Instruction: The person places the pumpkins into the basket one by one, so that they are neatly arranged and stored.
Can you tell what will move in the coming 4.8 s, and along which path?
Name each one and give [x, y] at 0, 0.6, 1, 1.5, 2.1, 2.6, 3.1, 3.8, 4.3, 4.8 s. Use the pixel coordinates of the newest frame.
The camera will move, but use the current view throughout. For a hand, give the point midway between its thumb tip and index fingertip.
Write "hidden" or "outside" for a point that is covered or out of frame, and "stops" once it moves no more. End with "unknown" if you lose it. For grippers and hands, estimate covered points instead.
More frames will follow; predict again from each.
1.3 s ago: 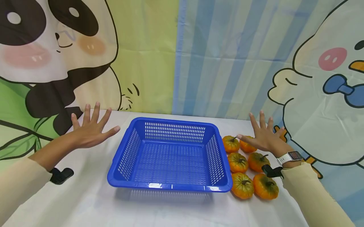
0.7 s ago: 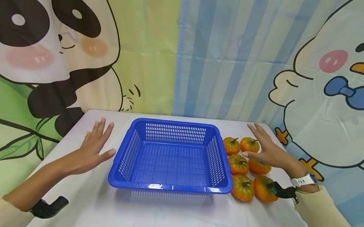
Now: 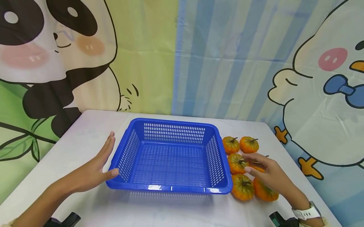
small orange pumpkin: [242, 188] [242, 188] [242, 188] [240, 190] [239, 190] [240, 173] [241, 165] [220, 152] [204, 140] [186, 138]
left hand: [116, 152] [123, 157] [125, 160] stops
right hand: [242, 163] [239, 175] [240, 181] [236, 182] [233, 181] [237, 166] [243, 158] [221, 144] [203, 133] [184, 131]

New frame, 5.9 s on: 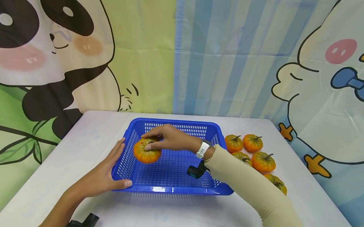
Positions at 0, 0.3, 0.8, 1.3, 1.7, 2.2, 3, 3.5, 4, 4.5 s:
small orange pumpkin: [147, 150] [142, 158] [140, 167] [141, 174] stops
right hand: [141, 145] [134, 153] [131, 163] [133, 171] [132, 173] [133, 171] [142, 153] [155, 144] [173, 146] [187, 152]

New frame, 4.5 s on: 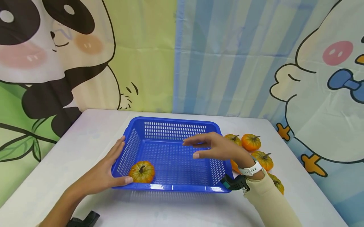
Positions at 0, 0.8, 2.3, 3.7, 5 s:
small orange pumpkin: [235, 167] [235, 167] [235, 167] [243, 168] [241, 169]
right hand: [187, 150] [206, 152] [240, 147] [237, 158] [235, 158]

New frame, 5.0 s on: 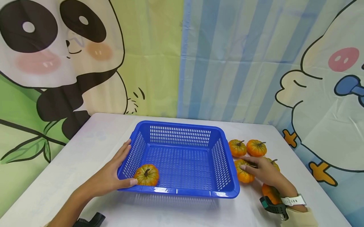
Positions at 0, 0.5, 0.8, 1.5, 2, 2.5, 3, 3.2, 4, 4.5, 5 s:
small orange pumpkin: [245, 171] [243, 164] [243, 160] [243, 153] [235, 148] [222, 144] [210, 142] [204, 143] [186, 151] [180, 154] [173, 158]
right hand: [239, 163] [242, 157] [243, 153] [242, 146] [234, 141] [220, 137] [208, 136] [201, 137] [181, 145] [175, 149] [166, 153]

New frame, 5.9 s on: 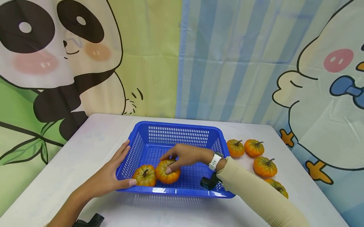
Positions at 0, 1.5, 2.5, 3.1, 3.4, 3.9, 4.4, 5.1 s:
small orange pumpkin: [168, 171] [170, 178] stops
right hand: [161, 168] [163, 173] [177, 151] [192, 145] [201, 142] [212, 139] [223, 135] [232, 135]

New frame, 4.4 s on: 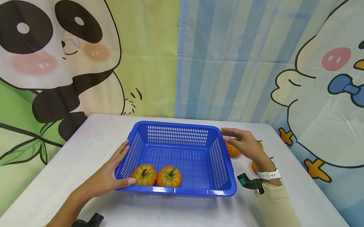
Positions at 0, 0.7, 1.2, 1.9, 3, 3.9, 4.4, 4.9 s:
small orange pumpkin: [233, 149] [233, 149] [233, 149] [233, 146] [229, 149] [229, 144] [233, 137] [231, 135]
right hand: [222, 134] [231, 134] [231, 138] [232, 141] [228, 142] [231, 137] [238, 131] [236, 128]

